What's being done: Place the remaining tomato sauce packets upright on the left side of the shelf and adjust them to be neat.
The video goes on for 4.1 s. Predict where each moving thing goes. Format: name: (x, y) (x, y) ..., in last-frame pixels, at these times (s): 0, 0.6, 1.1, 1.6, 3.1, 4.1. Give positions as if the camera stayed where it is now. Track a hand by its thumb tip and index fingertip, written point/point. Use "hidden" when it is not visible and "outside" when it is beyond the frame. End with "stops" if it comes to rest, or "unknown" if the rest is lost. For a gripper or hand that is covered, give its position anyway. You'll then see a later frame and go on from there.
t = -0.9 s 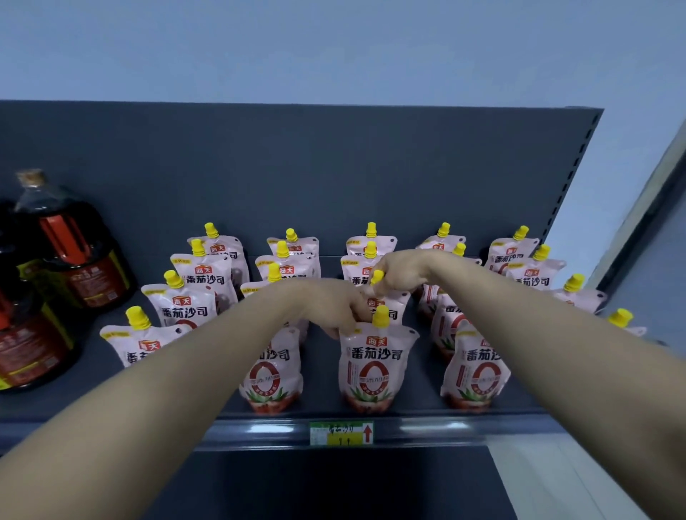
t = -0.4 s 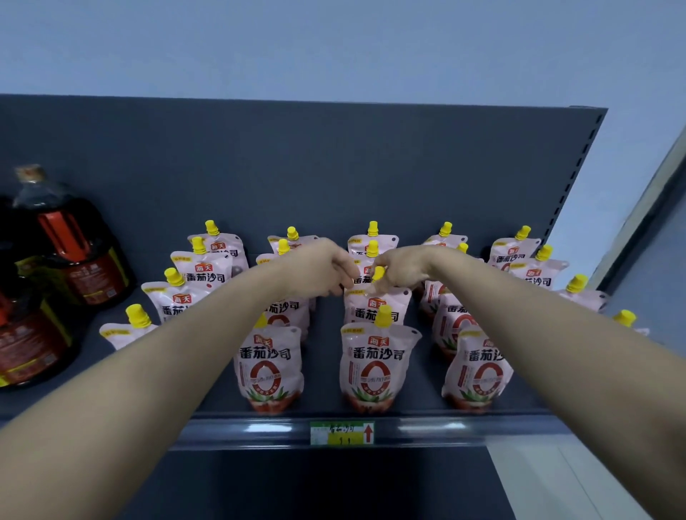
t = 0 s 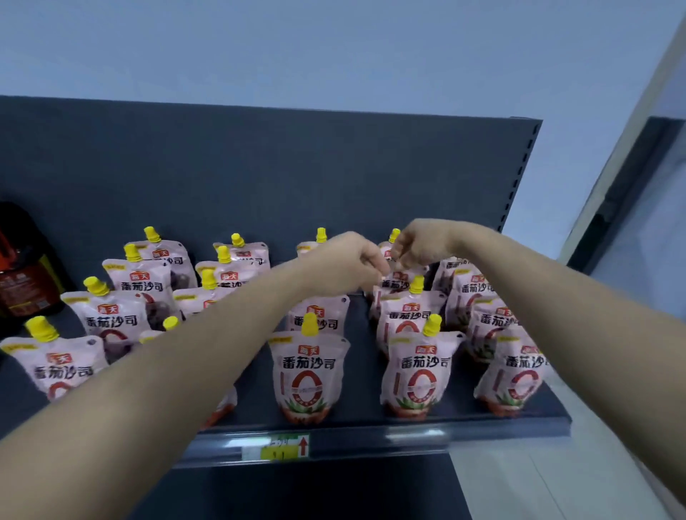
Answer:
pink tomato sauce pouch with yellow cap: (419, 371) (419, 371) (429, 382) stops
pink tomato sauce pouch with yellow cap: (390, 247) (390, 247) (390, 247) (401, 251) (498, 261) (498, 261)
pink tomato sauce pouch with yellow cap: (452, 270) (452, 270) (452, 270) (452, 270) (509, 281) (485, 258)
pink tomato sauce pouch with yellow cap: (492, 324) (492, 324) (492, 324) (492, 324) (492, 324) (535, 313)
pink tomato sauce pouch with yellow cap: (514, 372) (514, 372) (514, 372) (514, 372) (514, 372) (646, 371)
left hand: (378, 275)/(391, 279) (414, 339)/(408, 346) (398, 269)/(401, 272) (384, 259)/(384, 256) (522, 284)/(523, 289) (520, 334)/(520, 334)
right hand: (403, 267)/(398, 266) (403, 294)/(426, 287) (426, 246)/(421, 249) (398, 238)/(400, 237) (505, 268)/(504, 269) (510, 301)/(502, 295)

